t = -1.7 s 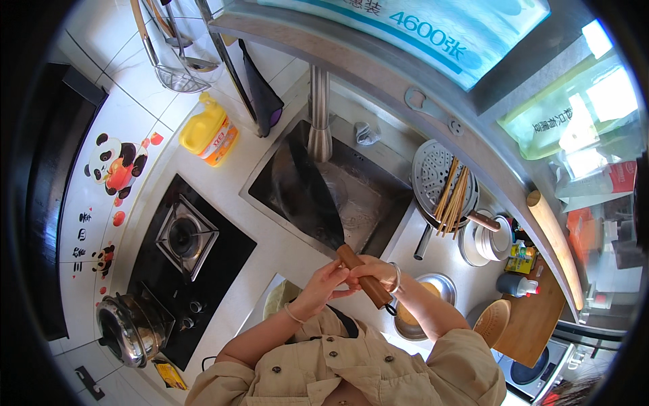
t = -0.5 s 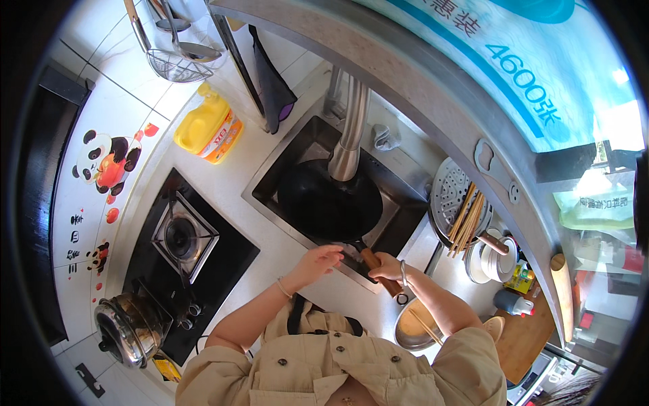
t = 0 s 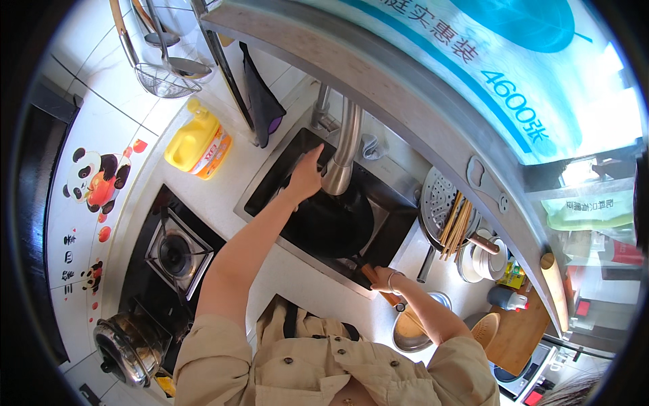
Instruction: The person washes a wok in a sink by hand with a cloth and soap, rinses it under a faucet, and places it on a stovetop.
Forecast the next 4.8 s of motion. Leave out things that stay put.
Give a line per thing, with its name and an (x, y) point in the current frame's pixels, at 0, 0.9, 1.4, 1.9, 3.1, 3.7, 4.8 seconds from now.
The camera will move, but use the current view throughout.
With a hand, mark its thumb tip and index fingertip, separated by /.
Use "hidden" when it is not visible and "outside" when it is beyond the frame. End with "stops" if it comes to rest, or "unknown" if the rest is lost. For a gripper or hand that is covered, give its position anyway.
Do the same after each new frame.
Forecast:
small grey dishcloth: (372, 148) (372, 148) (372, 148) (372, 148) (357, 227) (343, 197) (291, 227)
left hand: (326, 172)/(322, 147) (315, 192)/(312, 164) (314, 197)/(307, 171) (288, 218)/(289, 204) (325, 258)/(324, 262) (304, 241)/(305, 229) (276, 227)/(276, 214)
right hand: (371, 287)/(376, 274) (474, 399)/outside outside (378, 195)/(378, 182) (370, 242)/(361, 237) (356, 216)/(346, 205) (299, 233)/(297, 229)

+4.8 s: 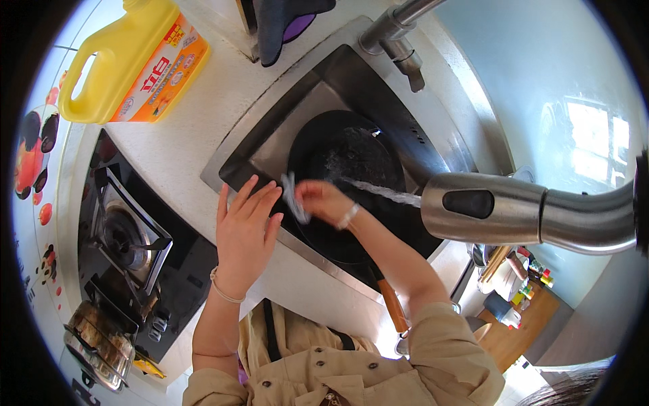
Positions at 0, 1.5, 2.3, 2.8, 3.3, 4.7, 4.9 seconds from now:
small grey dishcloth: (294, 198) (332, 120) (367, 160) (309, 166) (316, 201) (318, 178) (361, 177)
left hand: (276, 215)/(279, 191) (287, 207)/(285, 202) (288, 209)/(285, 202) (289, 209)/(283, 205) (286, 209)/(282, 204) (290, 213)/(289, 205) (292, 210)/(290, 201)
right hand: (303, 205)/(301, 199) (318, 159)/(310, 147) (369, 150)/(373, 145) (320, 192)/(306, 181) (329, 228)/(317, 213) (341, 210)/(331, 197) (366, 209)/(366, 193)

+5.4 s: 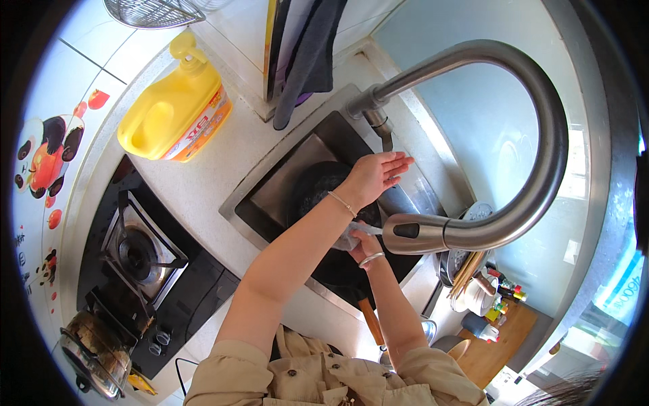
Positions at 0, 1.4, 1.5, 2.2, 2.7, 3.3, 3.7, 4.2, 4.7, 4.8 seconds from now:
black wok with wooden handle: (330, 213) (330, 213) (330, 213) (330, 213) (332, 219) (342, 230) (335, 242) (311, 216) (307, 203) (300, 206)
small grey dishcloth: (348, 239) (367, 253) (357, 254) hidden hidden (405, 164) stops
steel faucet lever: (386, 141) (380, 125) stops
left hand: (392, 153)/(402, 155) (321, 270)/(326, 257) (321, 270)/(326, 258) (319, 272)/(325, 260) (318, 291)/(323, 279) (353, 325)/(355, 321) (384, 344)/(386, 326) (378, 373)/(380, 341) (367, 367)/(368, 342) (365, 367)/(366, 343)
right hand: (349, 233)/(350, 222) (376, 226)/(366, 243) (367, 227)/(357, 242) (401, 179)/(421, 164) (364, 329)/(374, 311) (383, 326)/(384, 316) (399, 366)/(393, 351) (372, 379)/(364, 361) (357, 374)/(345, 348) (357, 374)/(342, 350)

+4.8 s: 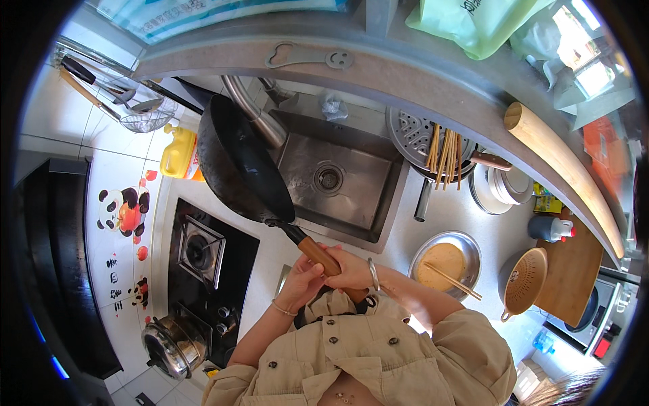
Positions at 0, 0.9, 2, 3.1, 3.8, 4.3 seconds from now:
black wok with wooden handle: (244, 163) (242, 176) (248, 182) (169, 276) (152, 294) (151, 299)
left hand: (322, 266)/(326, 246) (322, 271)/(326, 251) (325, 268)/(330, 251) (287, 307)/(294, 288) (234, 306)/(241, 289) (233, 313)/(239, 297)
right hand: (328, 283)/(311, 259) (328, 287)/(311, 263) (330, 287)/(316, 264) (293, 317)/(291, 296) (250, 311)/(243, 295) (247, 318)/(242, 300)

